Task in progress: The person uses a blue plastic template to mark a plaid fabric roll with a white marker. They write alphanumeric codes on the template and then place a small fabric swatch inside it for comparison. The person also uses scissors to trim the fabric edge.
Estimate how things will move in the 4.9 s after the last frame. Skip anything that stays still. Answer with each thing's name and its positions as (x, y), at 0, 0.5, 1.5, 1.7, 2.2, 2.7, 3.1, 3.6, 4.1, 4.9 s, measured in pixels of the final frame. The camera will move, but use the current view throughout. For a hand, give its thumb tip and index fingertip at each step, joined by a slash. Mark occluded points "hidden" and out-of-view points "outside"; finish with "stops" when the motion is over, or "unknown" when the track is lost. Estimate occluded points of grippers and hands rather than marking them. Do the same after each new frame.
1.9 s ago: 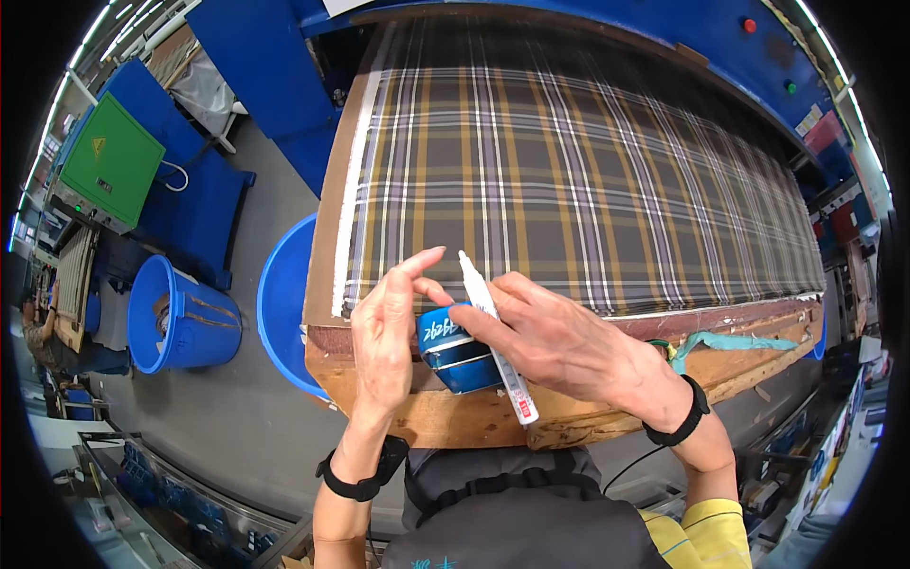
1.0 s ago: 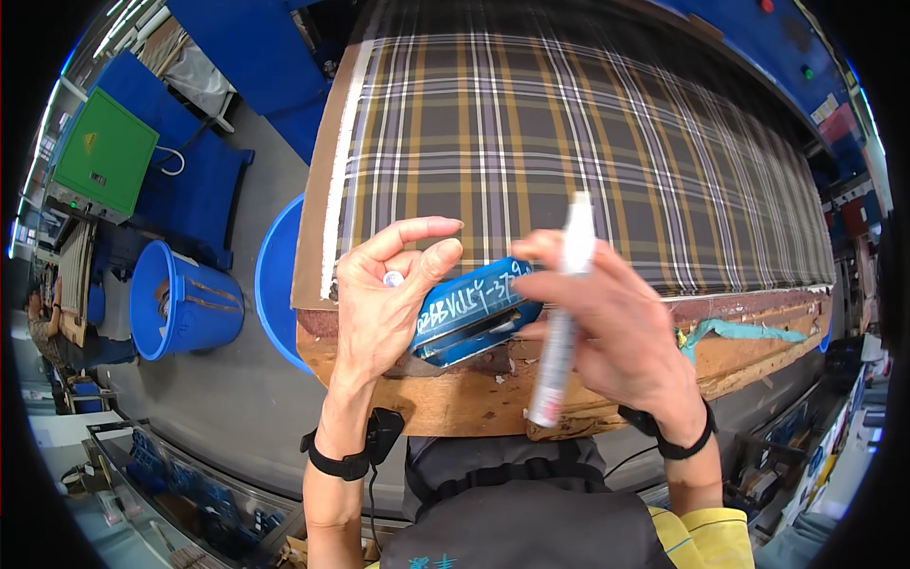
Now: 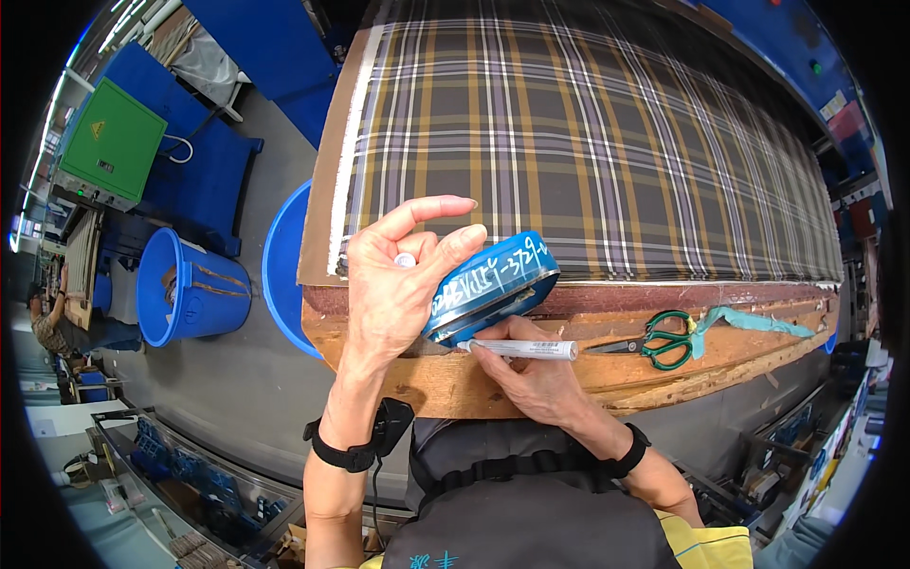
blue cutting template frame: (491, 289) (490, 286) (492, 287) (492, 287) (492, 287) (494, 289) (494, 289) (493, 288) (494, 288) (479, 314)
white paint marker: (519, 349) (520, 344) (519, 346) (519, 346) (522, 346) (520, 345) (521, 346) (533, 351) (520, 385) (576, 322)
white marker cap: (405, 260) (406, 257) (405, 261) (405, 262) (405, 263) (405, 264) (405, 264) (406, 263) (407, 265) (378, 293)
right hand: (477, 351)/(487, 347) (476, 347)/(486, 345) (475, 349)/(482, 344) (474, 350)/(483, 343) (477, 348)/(486, 345) (476, 350)/(485, 344) (476, 350)/(485, 344) (486, 350)/(495, 343) (503, 374)/(490, 348) (558, 303)/(556, 273)

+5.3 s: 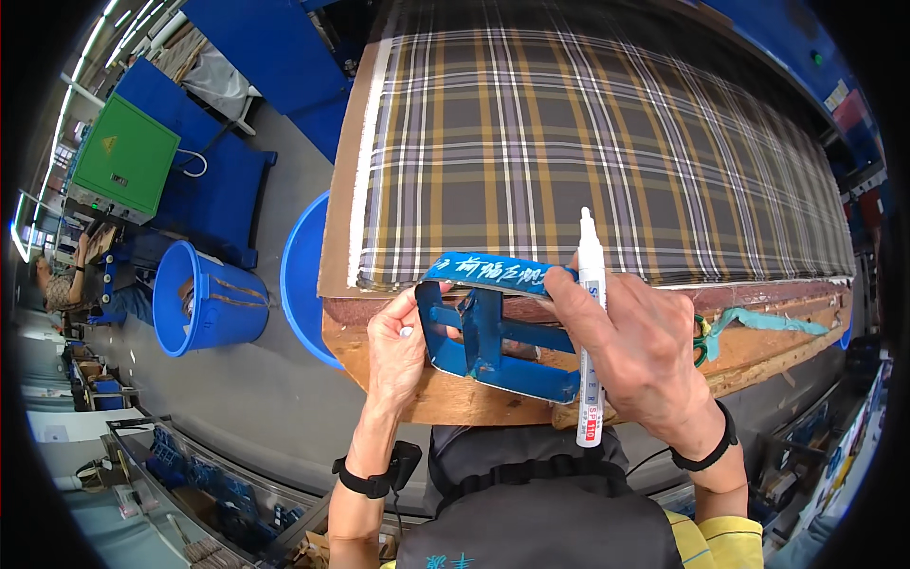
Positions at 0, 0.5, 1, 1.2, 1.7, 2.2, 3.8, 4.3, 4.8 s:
blue cutting template frame: (500, 326) (497, 336) (481, 323) (481, 320) (449, 327) (465, 312) (452, 295) stops
white paint marker: (590, 329) (547, 336) (506, 301) (517, 294) (463, 282) (598, 367) (530, 357) (523, 351) (522, 351)
left hand: (434, 299)/(442, 282) (433, 289)/(444, 261) (415, 267)/(454, 262) (435, 273)/(459, 268) (400, 249)/(436, 258) (378, 262)/(418, 273) (356, 260)/(405, 279) stops
right hand: (575, 318)/(563, 279) (532, 327)/(535, 309) (501, 299)/(485, 282) (516, 306)/(475, 268) (454, 313)/(422, 259) (570, 372)/(552, 329) (486, 356)/(495, 349) stops

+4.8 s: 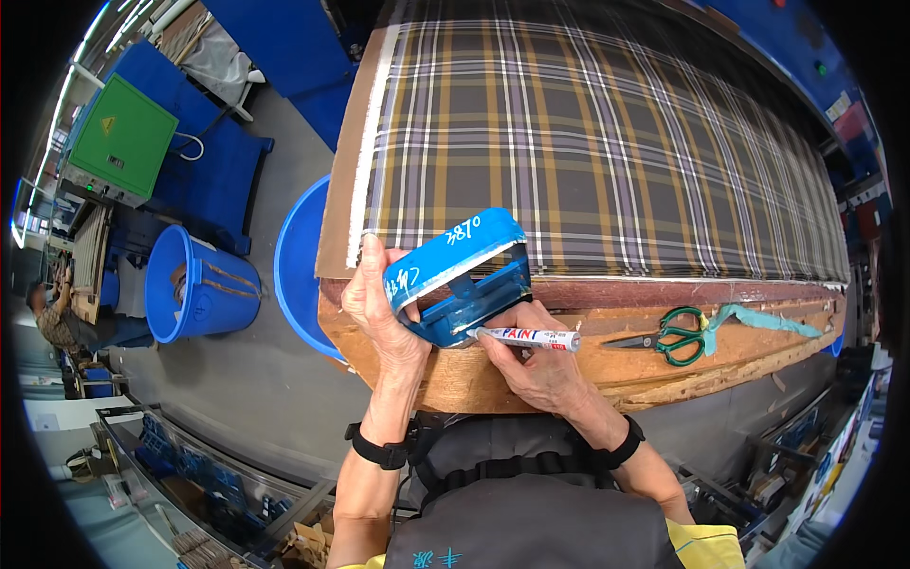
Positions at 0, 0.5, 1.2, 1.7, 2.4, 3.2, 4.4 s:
blue cutting template frame: (461, 277) (460, 278) (460, 278) (461, 278) (462, 277) (462, 277) (438, 262)
white paint marker: (525, 337) (525, 337) (525, 336) (528, 337) (528, 336) (529, 334) (604, 321)
left hand: (360, 242)/(413, 263) (360, 244)/(415, 263) (362, 245)/(413, 263) (368, 245)/(409, 261) (368, 245)/(410, 264) (365, 247)/(414, 264) (302, 253)/(353, 298)
right hand: (484, 340)/(496, 335) (485, 341)/(497, 336) (484, 340)/(496, 335) (486, 340)/(498, 337) (485, 339)/(498, 338) (486, 339)/(498, 336) (583, 302)/(576, 258)

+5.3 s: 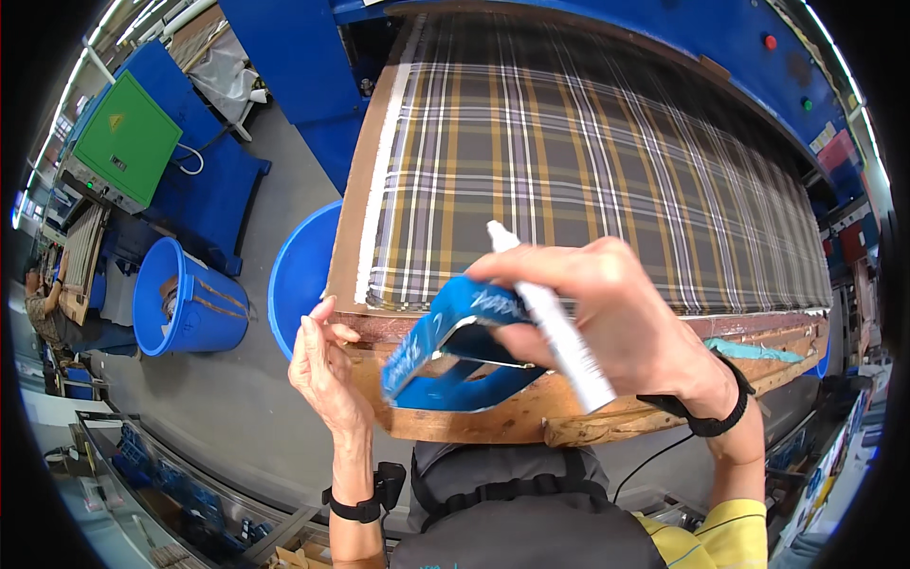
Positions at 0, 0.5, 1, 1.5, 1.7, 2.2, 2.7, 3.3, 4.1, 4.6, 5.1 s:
blue cutting template frame: (462, 346) (426, 367) (441, 340) (443, 345) (449, 351) (449, 353) (455, 354) stops
white paint marker: (550, 316) (452, 363) (633, 319) (564, 373) (576, 381) (557, 386) (559, 377) stops
left hand: (309, 320)/(335, 300) (358, 317)/(406, 304) (358, 296)/(401, 299) (354, 315)/(393, 312) (356, 330)/(394, 323) (359, 328)/(400, 323) (364, 329)/(407, 323) (377, 326)/(411, 321) (376, 327)/(411, 320) unknown
right hand: (509, 332)/(497, 282) (466, 356)/(421, 332) (583, 303)/(578, 251) (520, 380)/(518, 367) (528, 383)/(534, 376) (513, 385)/(522, 376) (515, 375)/(529, 374) stops

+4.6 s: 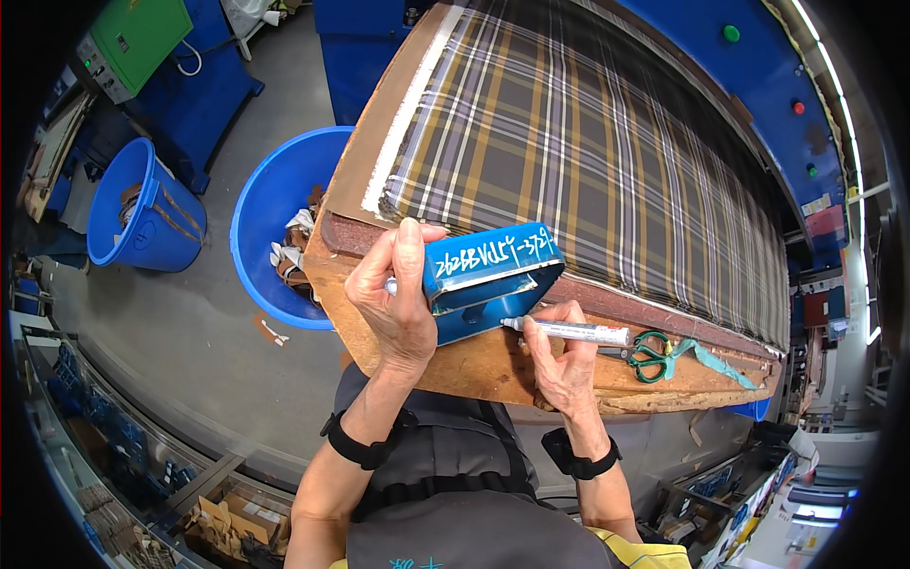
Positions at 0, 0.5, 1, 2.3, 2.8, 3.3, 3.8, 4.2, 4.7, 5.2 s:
blue cutting template frame: (490, 281) (489, 282) (489, 282) (458, 254) (469, 244) stops
white paint marker: (566, 330) (566, 329) (570, 332) (637, 328) (660, 279) (642, 273) (634, 284) (594, 319) (523, 360) (364, 501)
white marker cap: (391, 286) (391, 286) (391, 285) hidden (458, 255) (533, 292) (550, 302) (504, 315) (447, 384) (317, 522)
right hand: (525, 321)/(536, 325) (525, 322)/(536, 327) (530, 322)/(541, 328) (611, 311)/(611, 319) (632, 274)/(629, 263) (603, 276)/(592, 273) (594, 287)/(586, 286) (555, 323)/(550, 309) (470, 381)/(467, 362) (431, 471)/(427, 459)

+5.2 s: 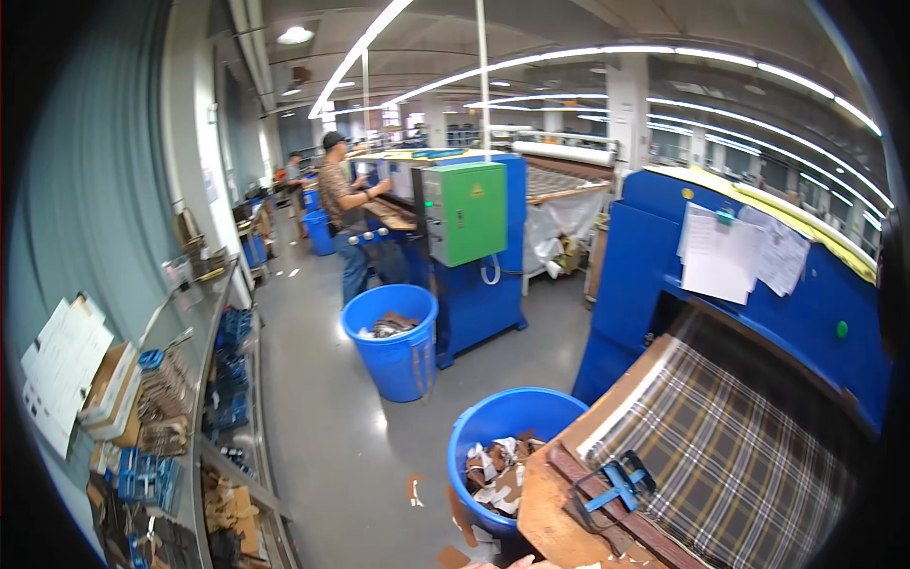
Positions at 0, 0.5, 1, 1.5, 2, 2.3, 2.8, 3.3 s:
white paint marker: (473, 560) (343, 546) (231, 508) (172, 479) (107, 457) hidden hidden hidden
white marker cap: (424, 555) (301, 542) (224, 517) (166, 498) (99, 456) hidden hidden hidden
left hand: outside/(523, 560) (301, 564)/(291, 527) (211, 531)/(198, 496) (168, 505)/(147, 483) unknown
right hand: outside (356, 547)/(352, 534) (250, 502)/(257, 505) (182, 471)/(183, 477) (111, 453)/(116, 462) (104, 454)/(106, 458) unknown

